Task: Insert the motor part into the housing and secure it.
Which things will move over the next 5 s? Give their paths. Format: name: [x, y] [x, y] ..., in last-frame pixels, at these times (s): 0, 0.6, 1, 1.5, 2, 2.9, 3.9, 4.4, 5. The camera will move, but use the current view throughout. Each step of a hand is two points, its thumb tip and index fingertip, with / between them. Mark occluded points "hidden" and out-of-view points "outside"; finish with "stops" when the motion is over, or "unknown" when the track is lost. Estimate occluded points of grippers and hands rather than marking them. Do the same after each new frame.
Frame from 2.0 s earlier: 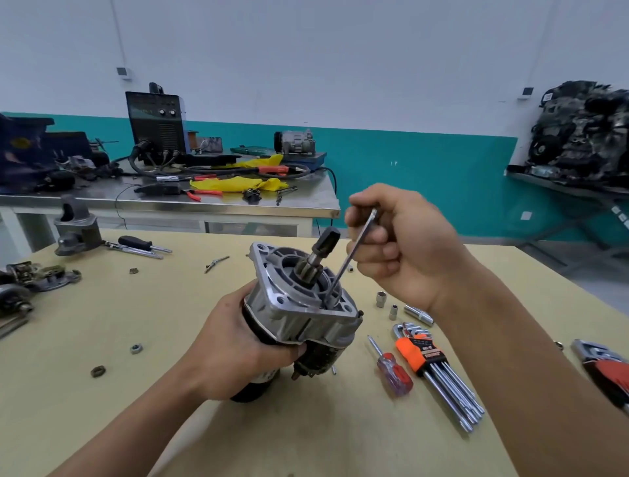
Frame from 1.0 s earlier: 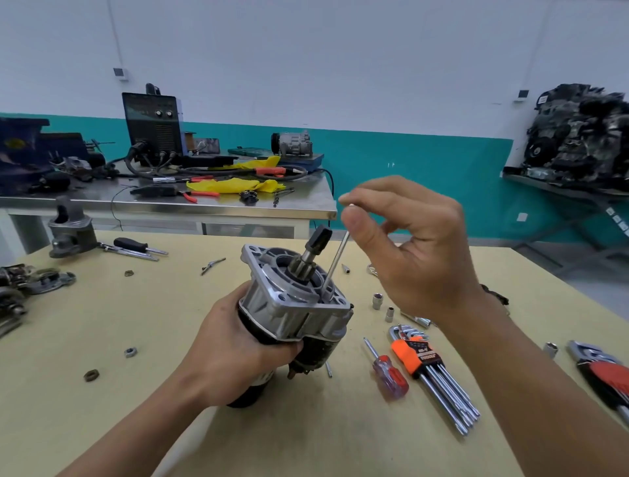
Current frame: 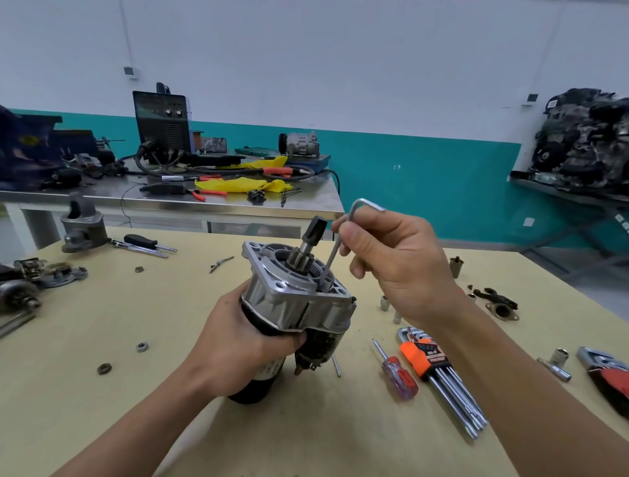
black and silver starter motor: [287, 315] [284, 314] [284, 313] [281, 311] [282, 313] [286, 314] [296, 317] [293, 318] [277, 331]
silver L-shaped hex key: [338, 242] [333, 236] [334, 237] [330, 235] [335, 238] [345, 245] [359, 258] [348, 260] [380, 289]
left hand: [304, 339]/[304, 287] [301, 335]/[299, 284] [300, 333]/[300, 282] [302, 343]/[295, 285] [307, 328]/[300, 278] [308, 330]/[304, 283] [314, 343]/[316, 290] [306, 346]/[310, 297] [303, 374]/[299, 297]
right hand: [342, 228]/[331, 226] [327, 226]/[315, 236] [328, 220]/[311, 228] [337, 215]/[317, 222] [337, 217]/[317, 220] [354, 195]/[344, 226] [404, 228]/[373, 234] [366, 251]/[355, 237] [395, 285]/[378, 276]

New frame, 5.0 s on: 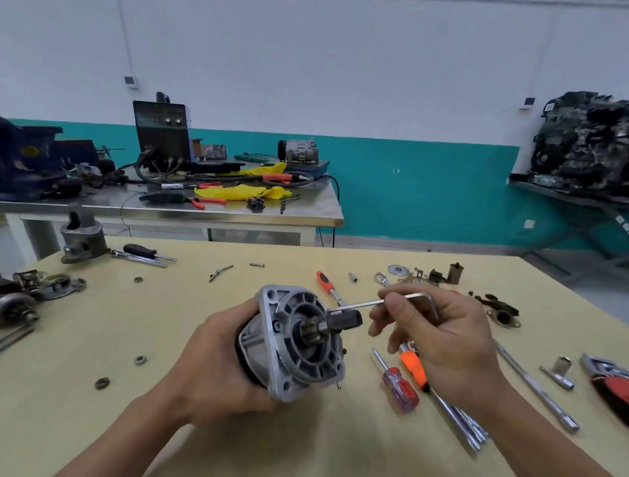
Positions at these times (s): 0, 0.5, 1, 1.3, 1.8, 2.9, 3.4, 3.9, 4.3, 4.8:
black and silver starter motor: [275, 344] [276, 351] [271, 367] [278, 380] [275, 384] [272, 394] [274, 394] [271, 392] [269, 391] [265, 380]
silver L-shaped hex key: [378, 302] [374, 308] [380, 321] [381, 346] [370, 356] [383, 364] [378, 359] [375, 355] [375, 354] [369, 357]
left hand: [302, 388]/[298, 310] [306, 394]/[299, 303] [304, 415]/[306, 320] [301, 416]/[302, 336] [273, 419]/[294, 346] [362, 360]/[369, 365] [362, 359]/[367, 367] [361, 356]/[365, 362] [360, 353]/[365, 362] [284, 299]/[300, 316]
right hand: [393, 297]/[375, 289] [386, 304]/[370, 300] [385, 315]/[374, 320] [388, 343]/[376, 354] [371, 348]/[376, 375] [412, 350]/[404, 378] [405, 354]/[403, 370] [394, 344]/[404, 387] [412, 382]/[397, 355] [399, 336]/[398, 369]

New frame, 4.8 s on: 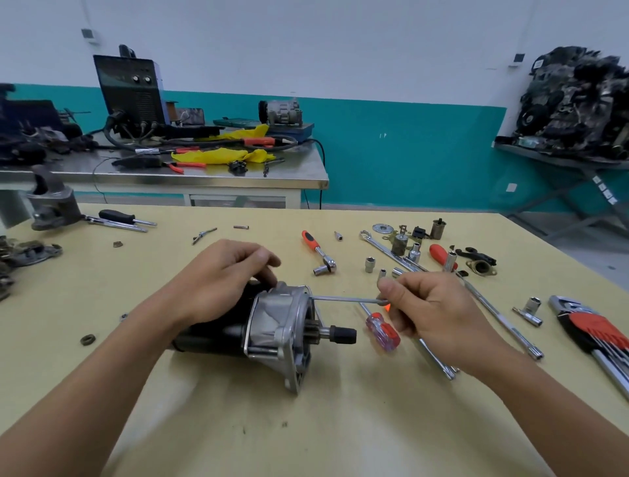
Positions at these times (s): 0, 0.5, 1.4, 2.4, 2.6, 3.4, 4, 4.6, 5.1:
silver L-shaped hex key: [352, 300] [351, 298] [346, 291] [361, 287] stops
left hand: [267, 250]/[285, 267] [257, 366]/[273, 294] [271, 366]/[271, 297] [349, 294]/[353, 296] [349, 290]/[349, 298] [353, 291]/[350, 303] stops
right hand: [381, 277]/[380, 310] [371, 291]/[364, 296] [368, 284]/[356, 298] [375, 261]/[378, 291] [378, 263]/[380, 295] [374, 293]/[375, 297] [376, 267]/[380, 296] [373, 283]/[391, 317] [384, 306]/[387, 284]

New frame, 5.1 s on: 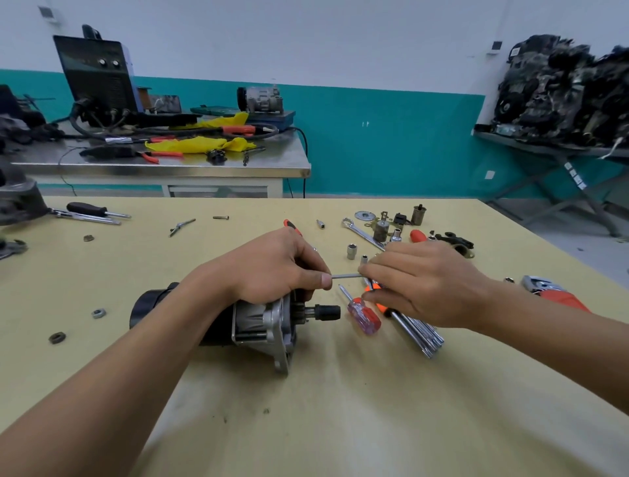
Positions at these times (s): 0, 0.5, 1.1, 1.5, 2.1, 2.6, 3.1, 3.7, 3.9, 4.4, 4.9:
right hand: [364, 290]/[366, 268] [355, 265]/[364, 285] [351, 271]/[370, 305] [349, 267]/[365, 305] [351, 254]/[362, 290] [350, 282]/[373, 302] [361, 301]/[362, 277] [350, 285]/[364, 274] [350, 281]/[367, 303] [364, 307]/[363, 281] [351, 252]/[367, 299]

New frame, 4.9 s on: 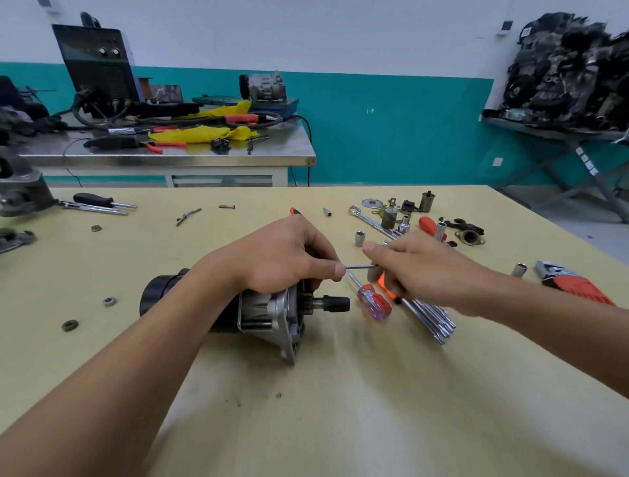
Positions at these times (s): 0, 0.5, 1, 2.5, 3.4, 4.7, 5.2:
silver L-shaped hex key: [352, 267] [352, 267] [351, 267] [352, 270] [337, 323] [342, 323] [344, 322]
left hand: [346, 269]/[331, 285] [348, 269]/[336, 284] [348, 267]/[341, 282] [346, 266]/[339, 283] [298, 364]/[305, 261] [298, 357]/[297, 258] [255, 335]/[270, 261]
right hand: [361, 238]/[378, 285] [359, 258]/[379, 294] [366, 275]/[374, 260] [364, 268]/[377, 259] [377, 322]/[378, 319] [380, 325]/[382, 324] [378, 320]/[377, 337]

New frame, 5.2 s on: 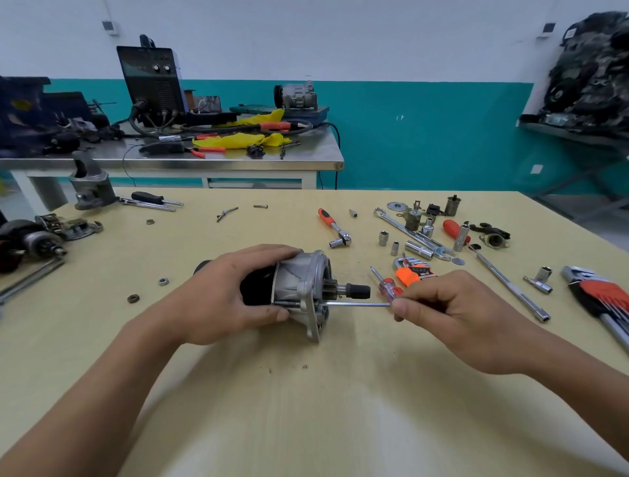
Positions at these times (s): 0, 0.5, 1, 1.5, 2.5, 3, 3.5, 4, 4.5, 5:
left hand: [286, 313]/[301, 250] [328, 321]/[335, 263] [347, 296]/[348, 298] [359, 302]/[350, 298] [356, 297]/[342, 298] [358, 299]/[343, 299] [355, 294]/[343, 296] stops
right hand: [395, 302]/[395, 320] [382, 303]/[376, 322] [405, 297]/[384, 307] [388, 305]/[387, 320] [393, 289]/[377, 306] [384, 307]/[385, 322] [400, 317]/[394, 292] [392, 297]/[407, 331] [392, 292]/[417, 331] [401, 293]/[412, 320]

